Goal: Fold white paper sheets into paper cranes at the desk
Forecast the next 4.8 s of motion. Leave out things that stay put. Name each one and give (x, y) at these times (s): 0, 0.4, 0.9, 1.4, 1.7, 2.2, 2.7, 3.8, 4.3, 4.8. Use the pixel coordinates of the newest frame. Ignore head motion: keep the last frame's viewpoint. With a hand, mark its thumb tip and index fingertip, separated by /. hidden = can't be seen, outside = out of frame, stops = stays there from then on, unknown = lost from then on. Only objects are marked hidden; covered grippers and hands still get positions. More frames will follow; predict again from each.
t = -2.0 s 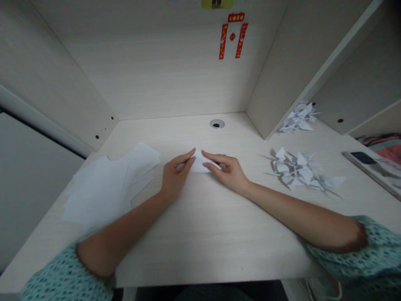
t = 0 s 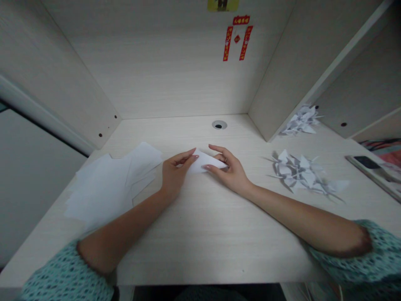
left hand: (197, 157)/(195, 150) (198, 156)/(196, 153) (201, 158)/(198, 162) (197, 156)/(192, 160) (195, 155)/(193, 158) (202, 159)/(198, 171) (200, 159)/(187, 173) stops
right hand: (206, 167)/(209, 147) (205, 166)/(211, 168) (204, 164)/(201, 166) (205, 165)/(207, 172) (204, 165)/(209, 171) (206, 164)/(212, 171) (209, 159)/(210, 172) (214, 155)/(217, 159) (217, 151)/(218, 157) (220, 149)/(220, 154)

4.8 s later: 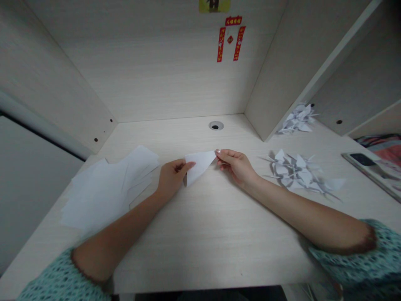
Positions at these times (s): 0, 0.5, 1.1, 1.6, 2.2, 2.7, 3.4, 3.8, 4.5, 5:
folded white paper: (199, 164) (200, 163) (201, 164) (197, 160) (203, 164) (205, 162) (198, 175) (199, 176) (193, 173) (190, 170)
left hand: (194, 163)/(183, 176) (195, 163)/(185, 175) (197, 163)/(186, 175) (191, 160)/(181, 173) (199, 167)/(197, 174) (195, 164)/(193, 178) (200, 168)/(192, 179) (198, 168)/(188, 182) (191, 162)/(183, 176) (188, 160)/(178, 175)
right hand: (216, 152)/(217, 156) (218, 151)/(223, 157) (220, 150)/(223, 158) (225, 147)/(226, 156) (205, 167)/(205, 172) (208, 162)/(211, 171) (202, 172)/(204, 178) (201, 170)/(205, 180) (201, 171)/(213, 180) (202, 169)/(214, 179)

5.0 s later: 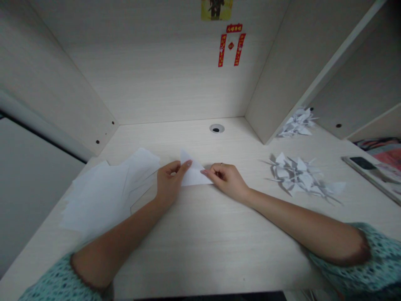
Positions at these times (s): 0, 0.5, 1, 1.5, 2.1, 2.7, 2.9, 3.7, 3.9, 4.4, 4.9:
folded white paper: (192, 173) (190, 172) (187, 169) (187, 168) (189, 168) (197, 176) (199, 179) (197, 181) (198, 182) (204, 173) (200, 163)
left hand: (189, 163)/(179, 177) (188, 161)/(181, 175) (185, 158)/(181, 171) (186, 157)/(184, 168) (186, 157)/(185, 169) (196, 168)/(192, 178) (200, 171)/(197, 176) (188, 160)/(190, 162) (186, 160)/(188, 160) (194, 166)/(199, 170) (191, 163)/(193, 173)
right hand: (203, 172)/(215, 182) (203, 172)/(217, 185) (202, 172)/(216, 183) (203, 173)/(218, 183) (205, 169)/(218, 181) (205, 169)/(204, 170) (203, 174)/(204, 178) (202, 177)/(205, 180) (202, 178)/(206, 182) (208, 165)/(209, 172) (204, 175)/(206, 160)

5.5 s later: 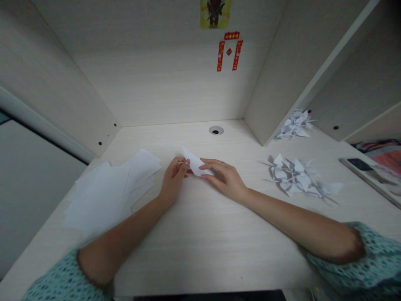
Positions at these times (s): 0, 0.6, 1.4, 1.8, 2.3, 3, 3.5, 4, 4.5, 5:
folded white paper: (196, 164) (196, 161) (202, 163) (202, 162) (195, 165) (192, 159) (193, 160) (193, 164) (194, 165) (200, 175)
left hand: (189, 161)/(189, 167) (191, 162)/(190, 162) (198, 169)/(197, 165) (188, 164)/(187, 173) (181, 158)/(181, 170) (174, 151)/(177, 166) (171, 154)/(185, 158) (191, 164)/(186, 153) (189, 163)/(184, 155) (198, 170)/(195, 161)
right hand: (203, 177)/(200, 170) (209, 171)/(205, 171) (215, 158)/(217, 161) (215, 158)/(220, 164) (206, 175)/(203, 161) (208, 172)/(205, 166) (212, 163)/(210, 165) (210, 165)/(208, 167) (208, 168)/(206, 157) (206, 172)/(202, 162)

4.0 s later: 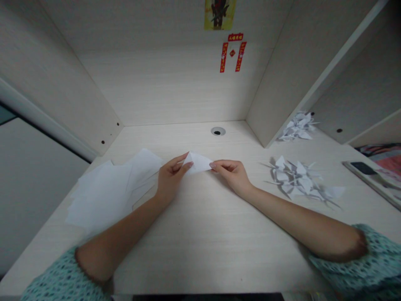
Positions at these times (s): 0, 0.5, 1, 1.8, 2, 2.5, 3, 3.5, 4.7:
folded white paper: (195, 164) (195, 165) (202, 175) (201, 176) (200, 178) (199, 180) (198, 182) (198, 176) (200, 169)
left hand: (192, 164)/(188, 153) (191, 163)/(186, 155) (199, 170)/(197, 161) (199, 171)/(199, 164) (198, 170)/(198, 165) (200, 171)/(199, 165) (200, 171)/(201, 169) (195, 165)/(195, 166) (191, 164)/(188, 173)
right hand: (211, 165)/(209, 167) (210, 169)/(207, 157) (208, 173)/(204, 162) (208, 172)/(201, 163) (208, 173)/(201, 165) (207, 174)/(199, 167) (207, 176)/(198, 168) (206, 174)/(209, 153) (203, 171)/(202, 180)

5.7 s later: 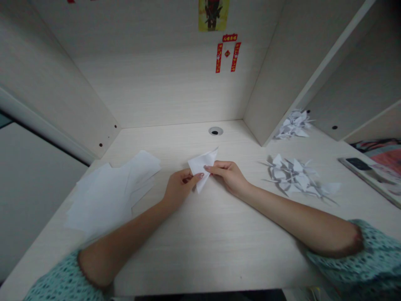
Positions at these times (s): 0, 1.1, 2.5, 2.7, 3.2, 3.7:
left hand: (203, 175)/(203, 180) (204, 180)/(197, 190) (204, 178)/(199, 182) stops
right hand: (206, 169)/(211, 175) (229, 143)/(221, 150) (213, 158)/(216, 161) (215, 155)/(218, 162) (215, 156)/(218, 160) (223, 148)/(220, 154)

